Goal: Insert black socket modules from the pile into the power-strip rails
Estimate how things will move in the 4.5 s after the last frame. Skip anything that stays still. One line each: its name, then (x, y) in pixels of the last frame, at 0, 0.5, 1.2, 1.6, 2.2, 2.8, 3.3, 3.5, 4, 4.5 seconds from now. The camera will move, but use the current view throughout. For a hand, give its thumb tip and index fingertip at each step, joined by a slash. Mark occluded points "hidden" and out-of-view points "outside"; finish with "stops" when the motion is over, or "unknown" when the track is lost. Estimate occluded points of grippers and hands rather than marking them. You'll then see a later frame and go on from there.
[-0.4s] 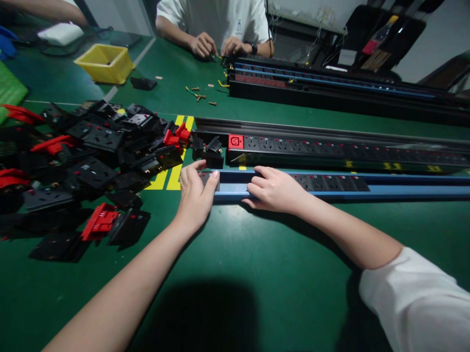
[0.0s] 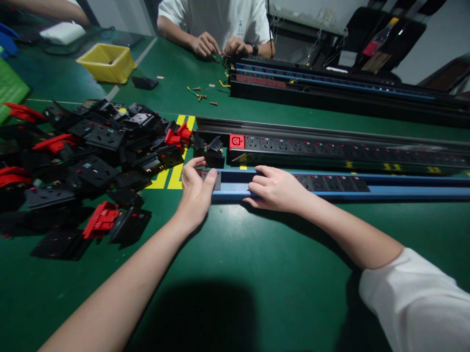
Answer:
black socket module: (213, 180) (216, 180) (220, 180) (220, 180) (241, 181) (249, 183) (250, 184) (250, 183) (251, 181) hidden
left hand: (212, 172)/(203, 161) (227, 184)/(210, 160) (227, 182)/(207, 166) (228, 181)/(213, 177) (233, 183)/(231, 185) (233, 184)/(237, 189) (233, 184)/(235, 192) (233, 183)/(236, 192) (208, 167)/(215, 179) (194, 163)/(198, 167)
right hand: (247, 199)/(254, 192) (248, 202)/(242, 170) (247, 201)/(240, 172) (247, 201)/(242, 172) (247, 201)/(243, 172) (247, 199)/(241, 175) (246, 203)/(243, 180) (246, 201)/(241, 179) (247, 199)/(239, 184) (246, 199)/(247, 189)

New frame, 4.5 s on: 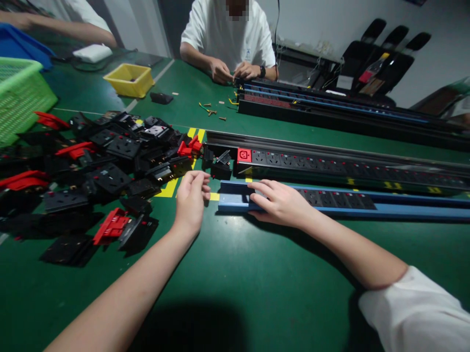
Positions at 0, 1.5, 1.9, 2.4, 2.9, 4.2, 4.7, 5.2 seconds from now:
black socket module: (221, 172) (221, 172) (221, 172) (221, 172) (221, 172) (213, 177) (202, 184) (199, 185)
left hand: (204, 174)/(208, 178) (213, 181)/(213, 174) (219, 185)/(217, 177) (217, 186)/(219, 183) (217, 187)/(219, 183) (214, 187)/(213, 182) (210, 186)/(200, 181) (208, 181)/(198, 176)

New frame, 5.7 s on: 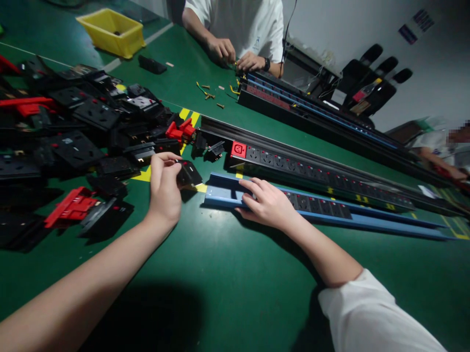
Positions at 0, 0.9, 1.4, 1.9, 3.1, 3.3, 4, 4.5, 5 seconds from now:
black socket module: (188, 174) (193, 175) (199, 181) (202, 184) (208, 185) (216, 185) (227, 187) (243, 193) (245, 193)
left hand: (178, 164)/(176, 160) (189, 161)/(193, 155) (196, 169)/(199, 167) (200, 171)/(201, 168) (219, 185)/(206, 161) (222, 188)/(214, 163) (223, 189)/(213, 178) (225, 189)/(225, 186) (222, 186)/(218, 180)
right hand: (238, 208)/(244, 200) (239, 208)/(243, 200) (238, 209)/(243, 199) (239, 208)/(242, 199) (239, 209)/(241, 199) (238, 209)/(242, 199) (239, 209)/(242, 185) (239, 209)/(239, 184) (238, 210)/(238, 184)

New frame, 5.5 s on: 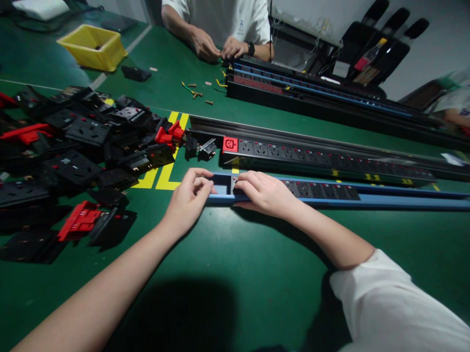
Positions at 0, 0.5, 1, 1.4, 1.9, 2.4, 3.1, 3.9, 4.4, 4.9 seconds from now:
black socket module: (207, 150) (207, 150) (207, 150) (207, 150) (207, 149) (201, 165) (199, 164) (201, 161) (196, 171) (194, 176)
red socket module: (164, 137) (164, 137) (164, 137) (164, 137) (168, 137) (166, 154) (147, 157) stops
left hand: (214, 183)/(212, 177) (213, 183)/(212, 177) (213, 183)/(212, 178) (202, 167)/(205, 162) (209, 163)/(214, 141) (200, 180)/(204, 153) (188, 188)/(189, 162) (199, 186)/(205, 170) (198, 185)/(198, 163) (195, 184)/(191, 168)
right hand: (235, 204)/(234, 187) (238, 204)/(227, 188) (236, 202)/(241, 192) (236, 202)/(244, 194) stops

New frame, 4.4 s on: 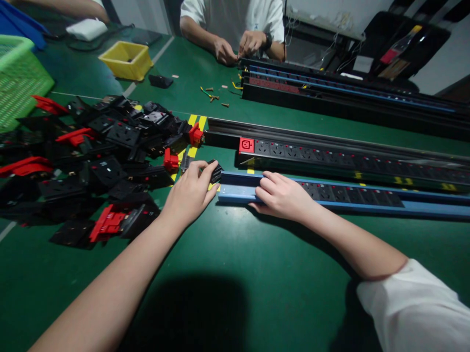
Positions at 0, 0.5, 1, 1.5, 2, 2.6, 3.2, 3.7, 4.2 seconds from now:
black socket module: (213, 171) (211, 176) (209, 173) (209, 175) (206, 176) (209, 179) (207, 179) (210, 183) (206, 176)
left hand: (215, 185)/(215, 163) (212, 183)/(208, 168) (213, 184)/(203, 176) (214, 185)/(203, 179) (217, 186)/(205, 162) (218, 188)/(204, 167) (215, 186)/(208, 173) (216, 187)/(215, 169) (211, 174)/(210, 159)

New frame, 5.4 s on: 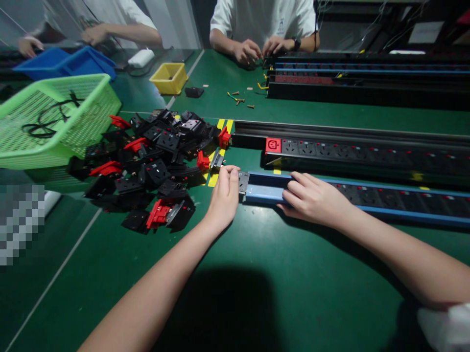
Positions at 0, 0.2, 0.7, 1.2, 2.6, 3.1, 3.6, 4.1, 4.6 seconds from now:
black socket module: (242, 183) (242, 183) (245, 183) (247, 182) (283, 187) (287, 189) (287, 189) (283, 189) hidden
left hand: (236, 171)/(240, 173) (238, 172)/(240, 172) (254, 182)/(241, 161) (254, 183)/(239, 160) (263, 187)/(272, 190) (264, 188)/(268, 187) (263, 186)/(265, 187) stops
right hand: (281, 202)/(290, 198) (281, 202)/(289, 198) (282, 202)/(284, 192) (279, 206)/(281, 175) (279, 211)/(276, 176) (282, 206)/(275, 177) (282, 206)/(276, 182) (285, 204)/(270, 190) (282, 205)/(286, 197)

